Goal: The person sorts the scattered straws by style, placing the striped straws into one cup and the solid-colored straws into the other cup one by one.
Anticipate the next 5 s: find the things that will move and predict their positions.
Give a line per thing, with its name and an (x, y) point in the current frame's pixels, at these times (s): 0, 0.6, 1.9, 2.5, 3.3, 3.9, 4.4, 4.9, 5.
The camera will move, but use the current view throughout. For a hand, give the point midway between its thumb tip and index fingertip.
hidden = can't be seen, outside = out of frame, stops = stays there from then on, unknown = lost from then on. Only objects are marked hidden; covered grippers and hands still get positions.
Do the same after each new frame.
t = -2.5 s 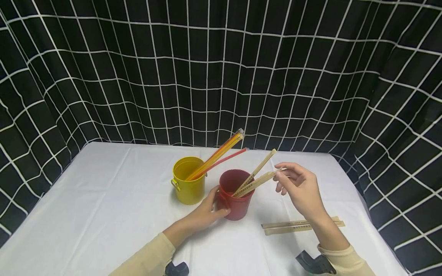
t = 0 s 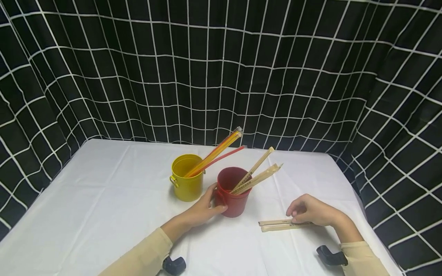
brown paper-wrapped straw: (296, 221) (294, 221) (340, 166) (322, 158) (273, 173) (259, 182) stops
right hand: (291, 212) (291, 214) (333, 162) (315, 155) (277, 168) (270, 172) (271, 173) (270, 178) (271, 179)

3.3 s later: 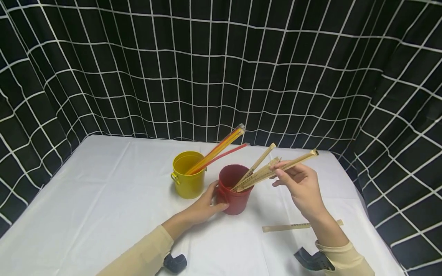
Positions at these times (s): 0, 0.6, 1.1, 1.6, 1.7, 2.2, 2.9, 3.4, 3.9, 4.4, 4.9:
brown paper-wrapped straw: (276, 171) (261, 180) stops
brown paper-wrapped straw: (303, 225) (303, 225) (303, 225) (303, 225) (303, 225) (303, 225) (303, 225) (301, 226) (301, 222) (308, 208) (318, 192)
right hand: (279, 166) (272, 170) (274, 171) (272, 177) (273, 178) (277, 182) (292, 206) (293, 218) (294, 215) (301, 197) (311, 180)

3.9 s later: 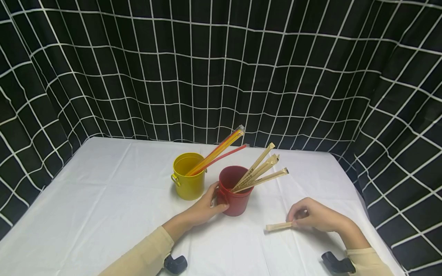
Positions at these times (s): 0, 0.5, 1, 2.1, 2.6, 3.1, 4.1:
brown paper-wrapped straw: (301, 223) (308, 209) (316, 192) (299, 167) (281, 171) (273, 175) (266, 173)
right hand: (294, 216) (301, 198) (311, 180) (303, 161) (284, 166) (275, 172) (269, 167)

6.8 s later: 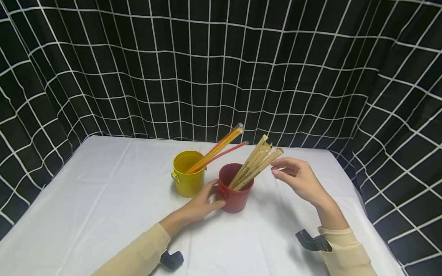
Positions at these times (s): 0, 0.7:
left hand: (232, 185) (223, 191)

